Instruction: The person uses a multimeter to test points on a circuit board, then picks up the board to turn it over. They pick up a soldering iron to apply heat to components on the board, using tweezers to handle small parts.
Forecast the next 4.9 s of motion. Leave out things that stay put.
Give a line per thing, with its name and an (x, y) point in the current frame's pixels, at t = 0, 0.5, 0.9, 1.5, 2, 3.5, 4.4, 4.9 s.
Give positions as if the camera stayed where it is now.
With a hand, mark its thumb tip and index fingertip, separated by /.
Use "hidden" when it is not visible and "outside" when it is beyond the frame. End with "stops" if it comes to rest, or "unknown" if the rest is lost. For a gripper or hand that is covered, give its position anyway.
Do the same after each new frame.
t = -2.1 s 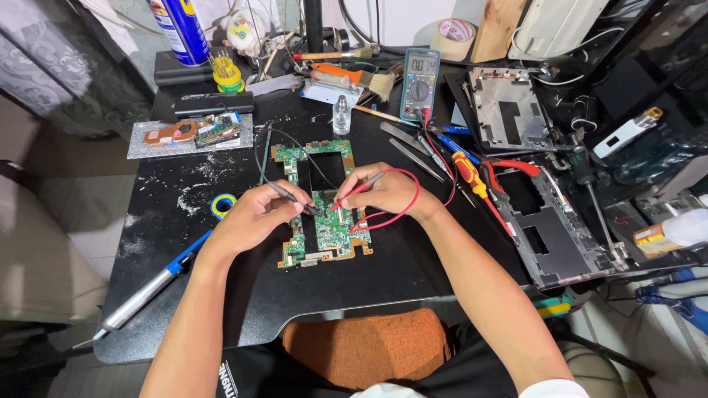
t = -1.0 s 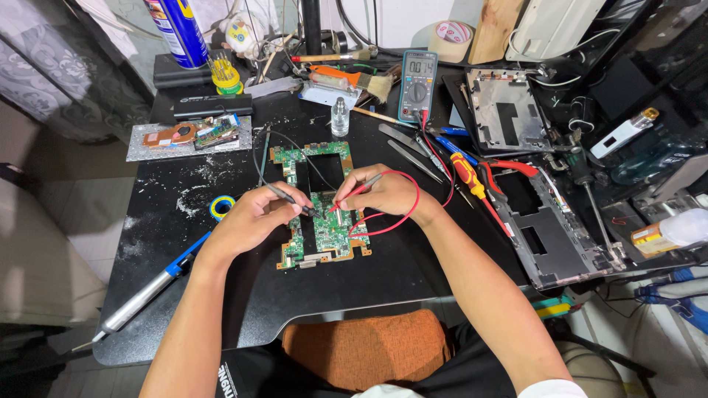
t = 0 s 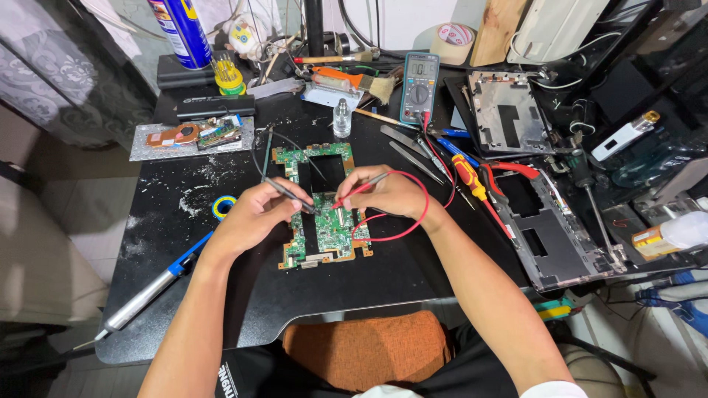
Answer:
red multimeter probe: (360, 190) (366, 199) (363, 206) stops
right hand: (347, 203)/(346, 200) (354, 215)/(350, 206) (348, 222)/(351, 212) stops

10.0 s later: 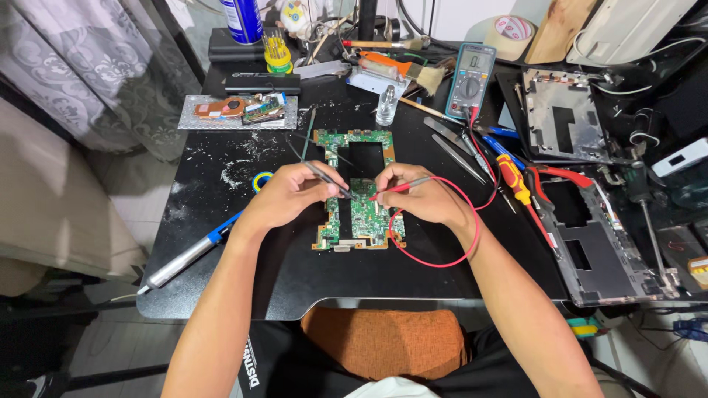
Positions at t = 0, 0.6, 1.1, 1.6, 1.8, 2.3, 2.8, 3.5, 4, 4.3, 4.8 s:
red multimeter probe: (399, 189) (398, 189) (400, 189) (401, 189) (401, 189) (402, 189) (407, 186) (507, 137) (473, 155) (468, 166) (468, 166)
black multimeter probe: (326, 178) (332, 184) (348, 180) (347, 179) (348, 179) (348, 180) (342, 173) (503, 107) (456, 150) (466, 169) (466, 169)
left hand: (333, 190)/(342, 187) (337, 193)/(344, 191) (334, 192)/(341, 188) (334, 192)/(341, 188) (335, 192)/(341, 188) (335, 192)/(341, 187) (344, 183)/(344, 173) (327, 173)/(322, 165) (337, 185)/(328, 167) (337, 181)/(329, 162) (322, 168)/(317, 153)
right hand: (381, 200)/(383, 194) (379, 200)/(382, 194) (378, 201)/(378, 196) (378, 201)/(380, 194) (378, 201)/(379, 195) (378, 201)/(379, 195) (375, 184)/(364, 167) (497, 116)/(506, 113) (479, 161)/(465, 132) (439, 153)/(433, 143) (419, 177)/(413, 171)

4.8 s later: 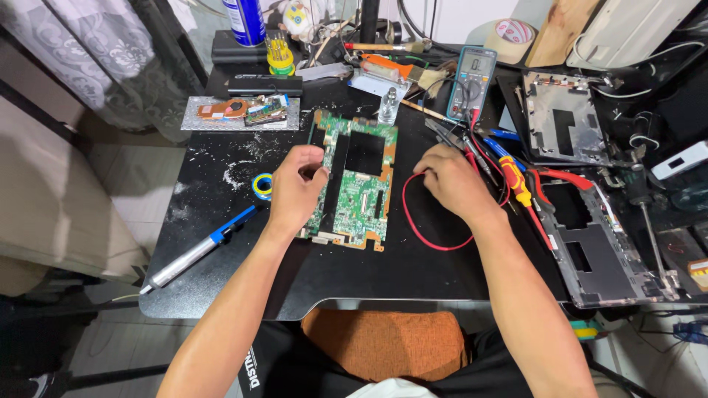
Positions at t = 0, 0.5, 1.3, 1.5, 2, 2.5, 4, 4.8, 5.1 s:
green laptop motherboard: (350, 180) (353, 158) (373, 151) (373, 152) (377, 149) (413, 128) (398, 115) stops
left hand: (325, 168)/(320, 153) (322, 158)/(313, 140) (346, 172)/(331, 138) (345, 172)/(330, 139) (348, 172)/(339, 143) (354, 181)/(353, 161) (332, 161)/(310, 127) stops
right hand: (421, 178)/(416, 172) (397, 170)/(387, 146) (376, 178)/(416, 117) (381, 171)/(417, 119) (380, 178)/(416, 118) (412, 149)/(453, 108) (414, 154)/(418, 148) stops

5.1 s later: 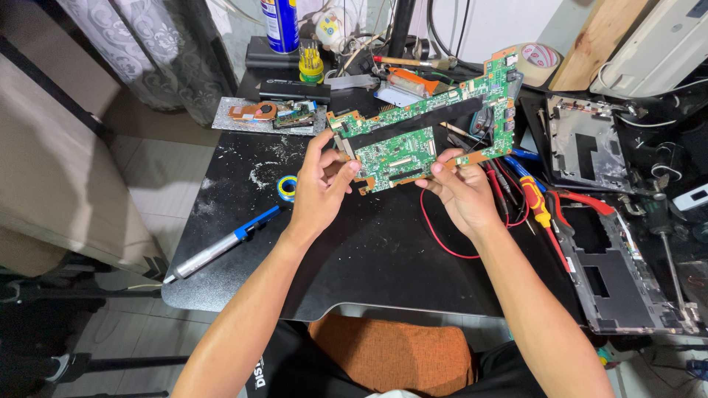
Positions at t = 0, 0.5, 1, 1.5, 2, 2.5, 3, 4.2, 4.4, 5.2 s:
green laptop motherboard: (427, 128) (419, 128) (412, 138) (405, 145) (413, 151) (408, 143) (387, 142) (390, 172) stops
left hand: (357, 165)/(339, 132) (349, 160)/(332, 127) (340, 154)/(328, 120) (331, 148)/(329, 129) (337, 148)/(339, 132) (326, 146)/(323, 137) (311, 142)/(311, 135) (338, 173)/(331, 170) (337, 173)/(331, 169) (338, 159)/(335, 159)
right hand: (438, 167)/(441, 160) (462, 149)/(456, 135) (487, 141)/(477, 136) (474, 147)/(468, 136) (476, 145)/(471, 142) (470, 145)/(472, 142) (458, 153)/(455, 142) (436, 173)/(444, 162) (437, 175)/(445, 164) (416, 169)/(419, 158)

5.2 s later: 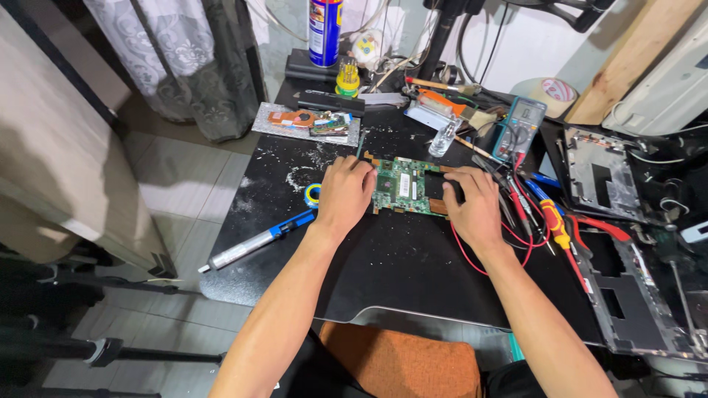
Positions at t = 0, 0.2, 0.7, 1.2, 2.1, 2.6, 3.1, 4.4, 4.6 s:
left hand: (374, 172)/(371, 172) (380, 177)/(376, 177) (339, 153)/(336, 149) (339, 149)/(335, 152) (334, 149)/(330, 152) (333, 150)/(329, 153) (328, 148)/(325, 150) (313, 150)/(314, 153) (313, 151)/(313, 154)
right hand: (446, 187)/(450, 177) (447, 186)/(450, 176) (384, 168)/(384, 152) (343, 123)/(339, 106) (353, 108)/(351, 102) (328, 116)/(328, 103) (321, 116)/(314, 99) (336, 132)/(326, 110) (337, 133)/(327, 111)

